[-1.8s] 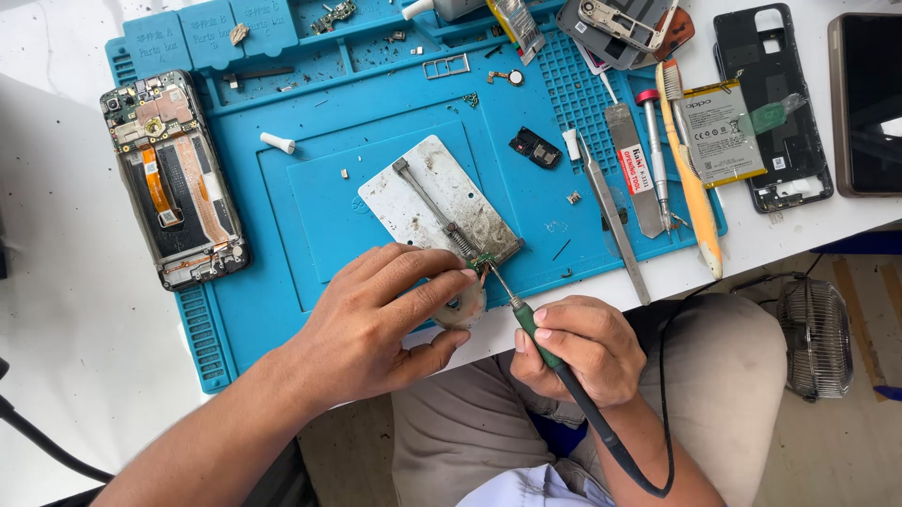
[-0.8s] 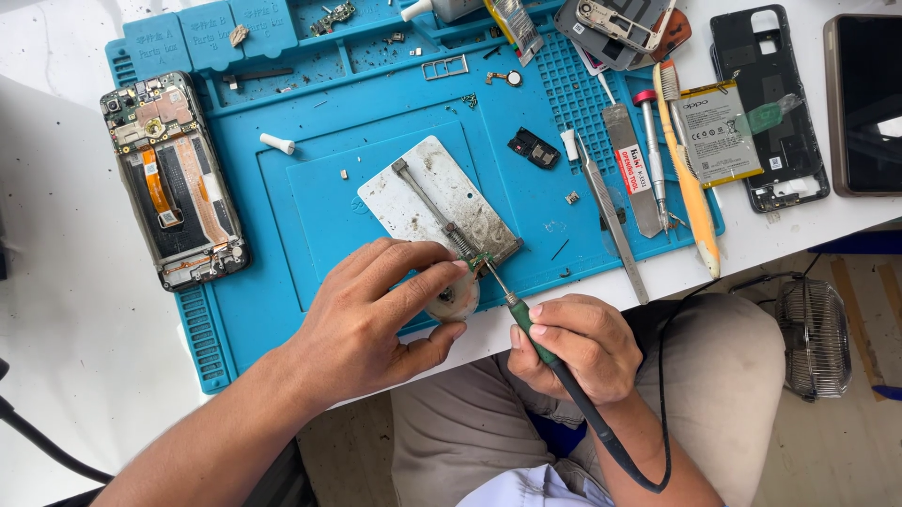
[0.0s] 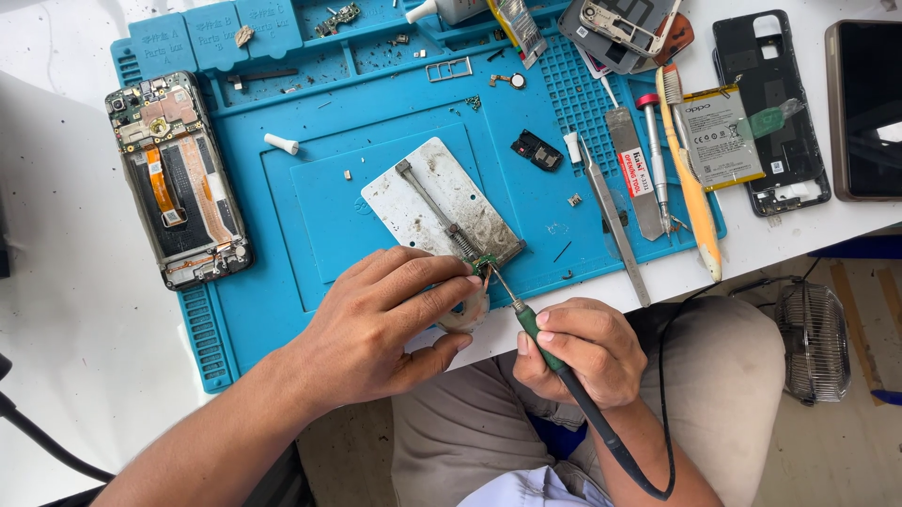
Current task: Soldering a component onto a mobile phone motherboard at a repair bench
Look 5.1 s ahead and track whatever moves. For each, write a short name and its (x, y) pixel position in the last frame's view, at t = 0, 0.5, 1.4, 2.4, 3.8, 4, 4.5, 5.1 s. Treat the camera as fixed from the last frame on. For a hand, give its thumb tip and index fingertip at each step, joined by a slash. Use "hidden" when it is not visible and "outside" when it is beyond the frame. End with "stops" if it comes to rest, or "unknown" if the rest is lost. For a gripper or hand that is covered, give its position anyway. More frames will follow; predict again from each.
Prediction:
round translucent spool of desoldering wick: (462, 308) (459, 302) (454, 288) (453, 294) (448, 296) (446, 297) (446, 300) (447, 305)
left hand: (470, 330)/(480, 288) (467, 323)/(478, 281) (461, 313)/(469, 269) (462, 317)/(467, 271) (461, 319)/(464, 273) (461, 319)/(462, 275) (461, 321)/(463, 277) (466, 327)/(462, 280)

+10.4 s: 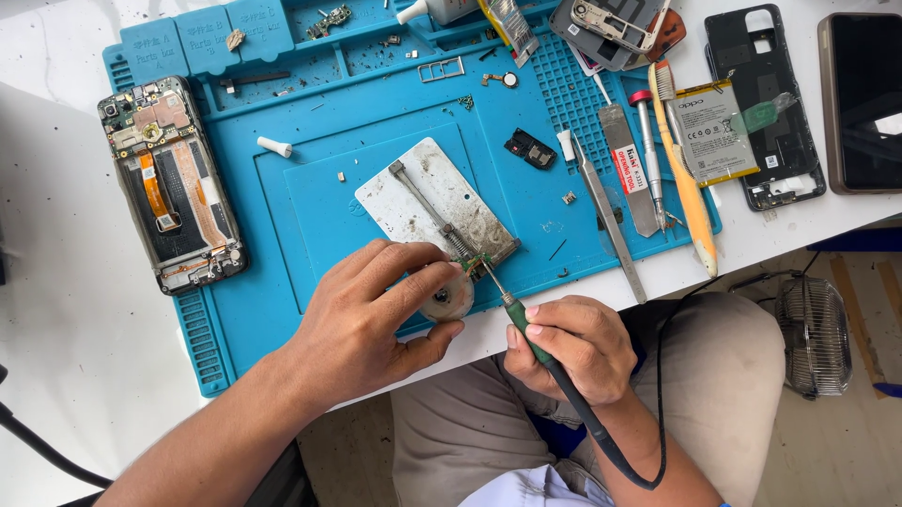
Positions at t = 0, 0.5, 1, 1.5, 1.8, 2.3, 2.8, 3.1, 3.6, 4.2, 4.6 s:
round translucent spool of desoldering wick: (445, 294) (440, 300) (439, 300) (444, 294) (445, 295) (441, 299) (439, 303) (440, 306) (445, 314) stops
left hand: (455, 315)/(462, 272) (457, 323)/(457, 276) (458, 326)/(455, 276) (454, 315)/(461, 272) (457, 316)/(461, 272) (458, 322)/(457, 274) (458, 329)/(454, 279) (461, 332)/(455, 281) (461, 337)/(461, 293) (464, 339)/(467, 297) (463, 342)/(466, 299)

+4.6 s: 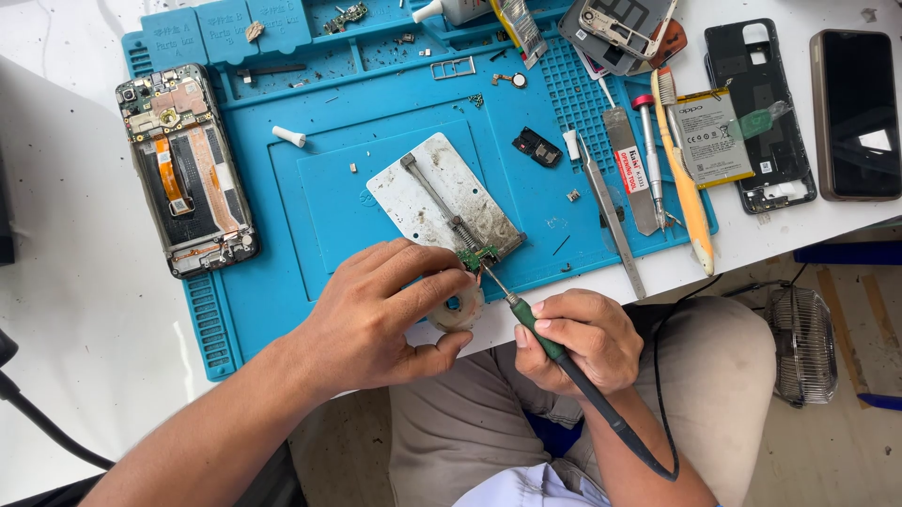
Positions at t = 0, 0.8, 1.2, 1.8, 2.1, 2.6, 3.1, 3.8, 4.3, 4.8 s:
round translucent spool of desoldering wick: (457, 304) (447, 290) (449, 287) (449, 287) (449, 289) (457, 298) (459, 303) (453, 287) stops
left hand: (472, 328)/(476, 286) (458, 313)/(462, 267) (458, 308)/(464, 264) (458, 308)/(465, 265) (460, 312)/(465, 267) (468, 322)/(477, 279) (471, 325)/(480, 283) (463, 310)/(471, 269) stops

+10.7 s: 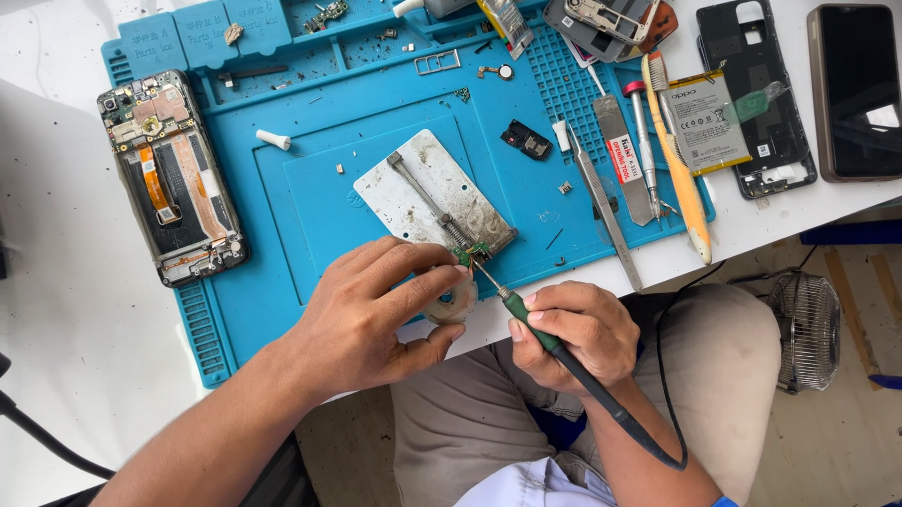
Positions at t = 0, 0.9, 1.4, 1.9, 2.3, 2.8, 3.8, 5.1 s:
round translucent spool of desoldering wick: (450, 297) (449, 302) (441, 296) (439, 289) (440, 288) (447, 298) (409, 257) (391, 247)
left hand: (459, 319)/(467, 277) (463, 324)/(469, 280) (459, 320)/(461, 277) (452, 314)/(456, 269) (454, 311)/(457, 267) (460, 320)/(466, 277) (428, 281)/(419, 230) (420, 271)/(401, 217)

